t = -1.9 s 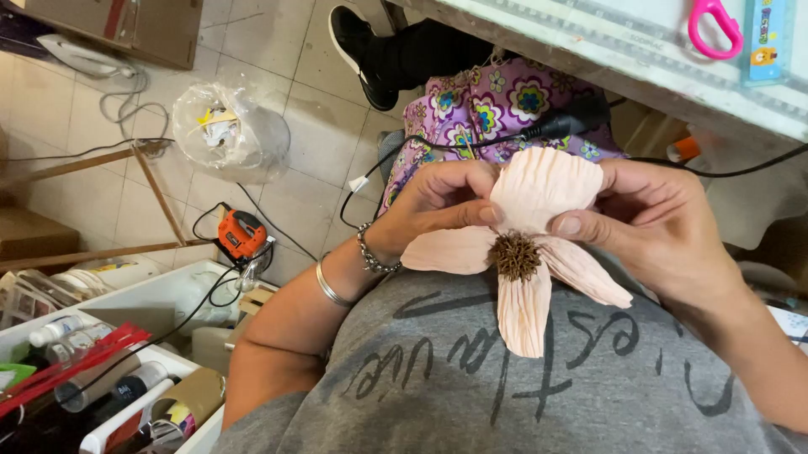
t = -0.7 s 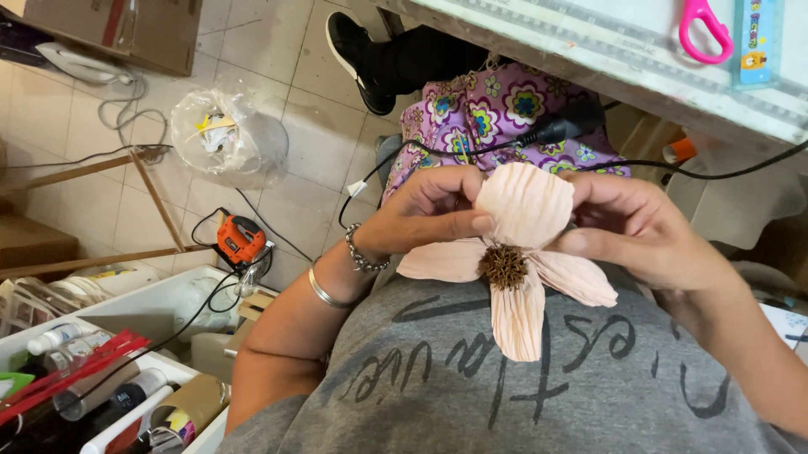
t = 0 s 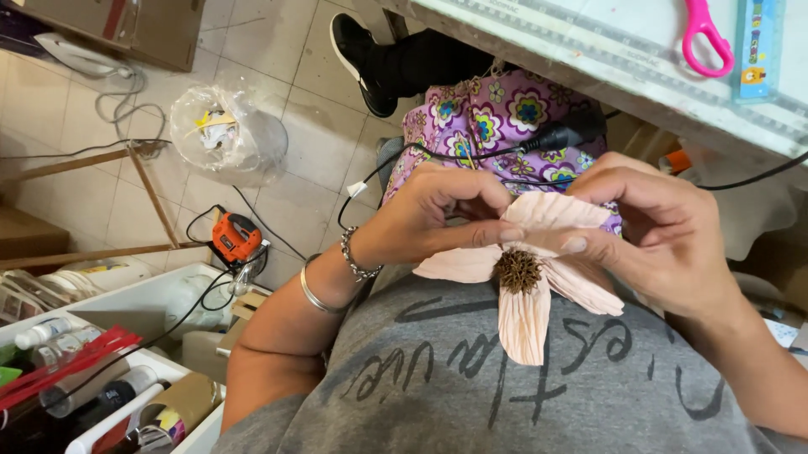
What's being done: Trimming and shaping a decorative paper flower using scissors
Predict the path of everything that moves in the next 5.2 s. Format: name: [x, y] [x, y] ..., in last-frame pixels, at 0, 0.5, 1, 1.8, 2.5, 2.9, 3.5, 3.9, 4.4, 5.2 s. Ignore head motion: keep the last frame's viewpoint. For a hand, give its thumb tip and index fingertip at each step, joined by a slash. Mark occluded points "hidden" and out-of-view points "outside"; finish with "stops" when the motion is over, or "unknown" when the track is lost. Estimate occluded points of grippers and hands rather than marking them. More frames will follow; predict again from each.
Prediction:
pale pink paper flower: [518, 270] [490, 260] [465, 243] [497, 200] [404, 182] [384, 168] [402, 162] [412, 168] [417, 163] [427, 176]
pink-handled scissors: [704, 32] [704, 32] [704, 32] [680, 130] [596, 160] [567, 228] [544, 230] [546, 224] [542, 216] [548, 205]
left hand: [513, 236]/[507, 229] [506, 203]/[512, 197] [482, 183]/[482, 205] [452, 183]/[468, 153] [400, 167]/[381, 123] [392, 143]/[371, 92] [387, 157]/[375, 115] [386, 161]/[376, 118] [387, 165]/[380, 121] [385, 163]/[384, 118]
right hand: [561, 234]/[561, 218] [616, 162]/[593, 148] unknown

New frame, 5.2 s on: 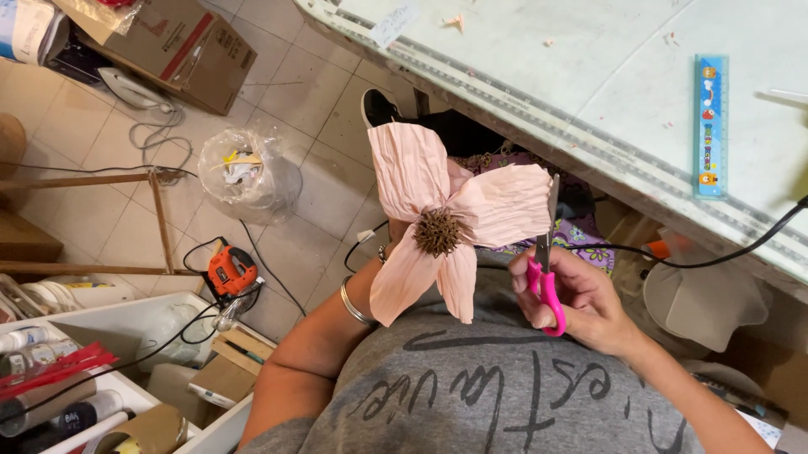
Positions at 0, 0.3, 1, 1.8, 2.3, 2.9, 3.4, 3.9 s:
pale pink paper flower: [437, 231] [430, 229] [438, 229] [414, 222] [415, 231] [408, 243] [408, 248] [407, 250]
pink-handled scissors: [545, 255] [545, 262] [548, 257] [533, 284] [529, 296] [517, 303] [517, 308] [513, 312]
left hand: [402, 215]/[406, 178] [404, 219]/[410, 180] [426, 186]/[437, 141] [420, 180]/[432, 140] [417, 209]/[438, 206] [401, 214]/[422, 233] [406, 223]/[418, 238] [382, 230]/[431, 244]
right hand: [535, 321]/[517, 275] [551, 339]/[515, 279] [545, 330]/[521, 266] [544, 345]/[516, 309] [548, 351]/[512, 309] [539, 352]/[503, 318] [536, 361]/[503, 323] [538, 357]/[502, 325]

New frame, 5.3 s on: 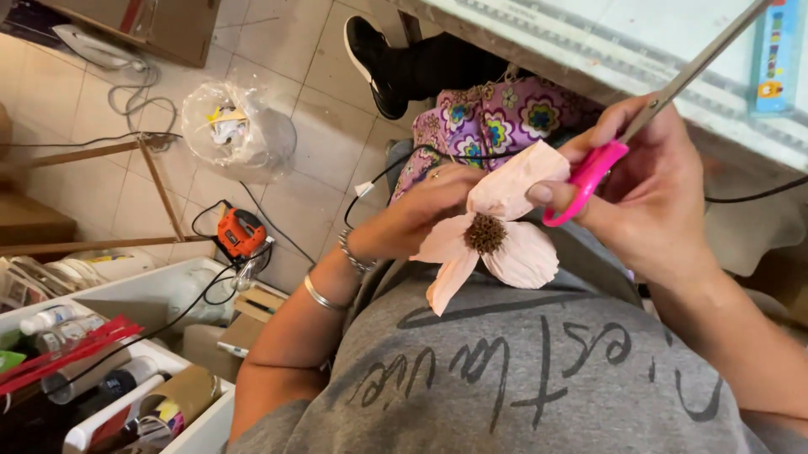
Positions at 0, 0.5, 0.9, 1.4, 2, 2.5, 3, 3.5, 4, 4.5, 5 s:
pale pink paper flower: [485, 233] [468, 230] [471, 237] [450, 220] [456, 234] [441, 234] [415, 238] [405, 241] [412, 247] [422, 244] [419, 244]
pink-handled scissors: [631, 132] [599, 132] [613, 146] [574, 197] [562, 203] [564, 215] [573, 227] [573, 236] [564, 232] [556, 224] [555, 223]
left hand: [467, 228]/[492, 199] [481, 190]/[477, 189] [460, 191]/[462, 197] [441, 150]/[435, 164] [459, 167]/[457, 175] [457, 168]/[451, 175] [447, 172]/[429, 178] [444, 180]/[425, 182] [457, 189]/[440, 191] [462, 179]/[459, 179] [464, 178]/[458, 181]
right hand: [536, 200]/[598, 141] [521, 198]/[570, 144] [527, 199]/[576, 150] [560, 264]/[549, 196] [560, 273]/[544, 206] [563, 278]/[548, 219] [584, 297]/[561, 238] [592, 300]/[560, 246] [583, 293]/[546, 238] [562, 288]/[539, 237] [560, 283]/[539, 234]

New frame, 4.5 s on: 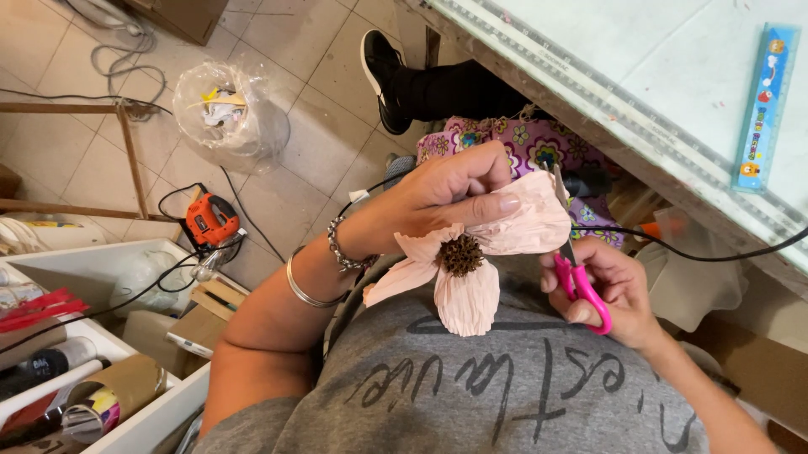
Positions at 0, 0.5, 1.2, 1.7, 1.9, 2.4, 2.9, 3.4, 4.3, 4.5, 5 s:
pale pink paper flower: [460, 255] [457, 254] [459, 203] [472, 197] [489, 186] [475, 197] [449, 81] [471, 117] outside outside [498, 51]
pink-handled scissors: [569, 256] [568, 254] [621, 231] [608, 179] [631, 170] [692, 174] [712, 207] [716, 208] [724, 105] [730, 105] [750, 137]
left hand: [512, 199]/[503, 199] [514, 199]/[503, 201] [487, 146]/[483, 151] [475, 125]/[487, 142] [460, 172]/[493, 152] [453, 192]/[448, 189] [440, 161]/[439, 133] [420, 182]/[434, 143] [467, 44]/[489, 27] [480, 64]/[498, 42] [458, 117]/[457, 76]
right hand: [570, 315]/[550, 265] [566, 311]/[550, 263] [591, 307]/[577, 231] [546, 235]/[578, 190] [567, 219]/[598, 179] [659, 240]/[639, 173] [635, 253]/[671, 186] [637, 258]/[673, 187] [604, 166]/[750, 94] [630, 151]/[769, 117] [672, 207]/[707, 181]

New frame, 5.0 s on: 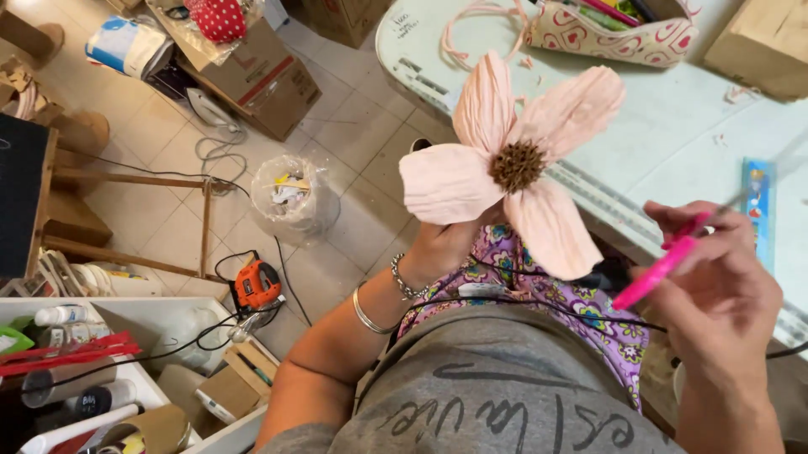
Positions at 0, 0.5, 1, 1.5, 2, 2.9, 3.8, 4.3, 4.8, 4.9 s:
pale pink paper flower: [518, 165] [519, 226] [535, 233] [549, 243] [563, 250] [498, 220] [518, 277] [511, 326] [511, 304] [515, 307]
pink-handled scissors: [701, 233] [703, 356] [595, 322] [596, 330] [618, 310] [688, 309] [704, 277] [677, 266] [632, 324] [616, 323]
left hand: [487, 207]/[487, 180] [483, 250]/[479, 214] [508, 263]/[511, 223] [518, 266]/[512, 224] [523, 276]/[532, 253] [483, 260]/[492, 235] [484, 277]/[506, 267] [517, 288]/[530, 301] [516, 274]/[526, 271] [516, 275]/[528, 271]
right hand: [653, 283]/[676, 264] [592, 323]/[638, 288] [589, 310]/[567, 299] [567, 289]/[560, 290] [587, 279]/[577, 296] [624, 271]/[634, 250] [595, 264]/[606, 267] [590, 268]/[604, 243] [608, 378]/[613, 314] [596, 377]/[595, 314]

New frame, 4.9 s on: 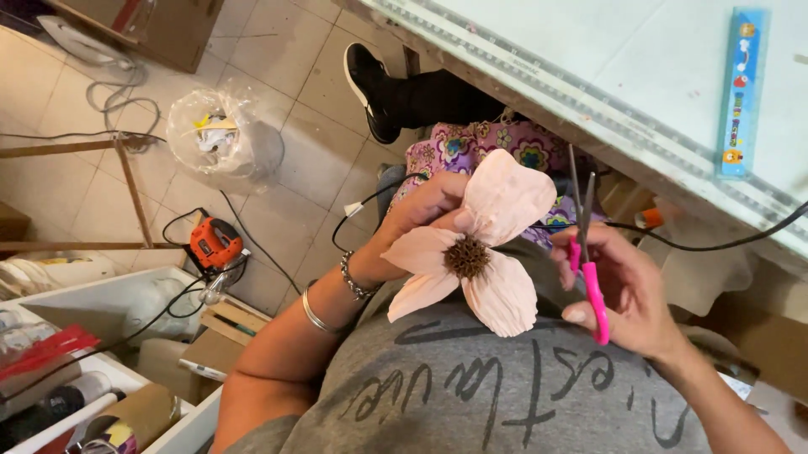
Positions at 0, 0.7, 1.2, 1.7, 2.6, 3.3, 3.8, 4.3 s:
pale pink paper flower: [466, 257] [478, 259] [467, 255] [446, 254] [450, 265] [455, 266] [455, 266] [435, 255]
pink-handled scissors: [585, 250] [557, 245] [559, 245] [577, 267] [586, 275] [572, 265] [570, 258] [576, 263]
left hand: [462, 218]/[478, 208] [476, 219]/[492, 205] [467, 209]/[484, 193] [460, 213]/[476, 205] [472, 228]/[495, 225] [476, 227]/[505, 215] [480, 229]/[507, 222] [485, 214]/[474, 230]
right hand: [565, 315]/[561, 241] [542, 313]/[529, 239] [549, 312]/[537, 252] [585, 332]/[555, 276] [608, 338]/[562, 286] [588, 329]/[543, 275] [577, 323]/[546, 277] [592, 329]/[553, 277]

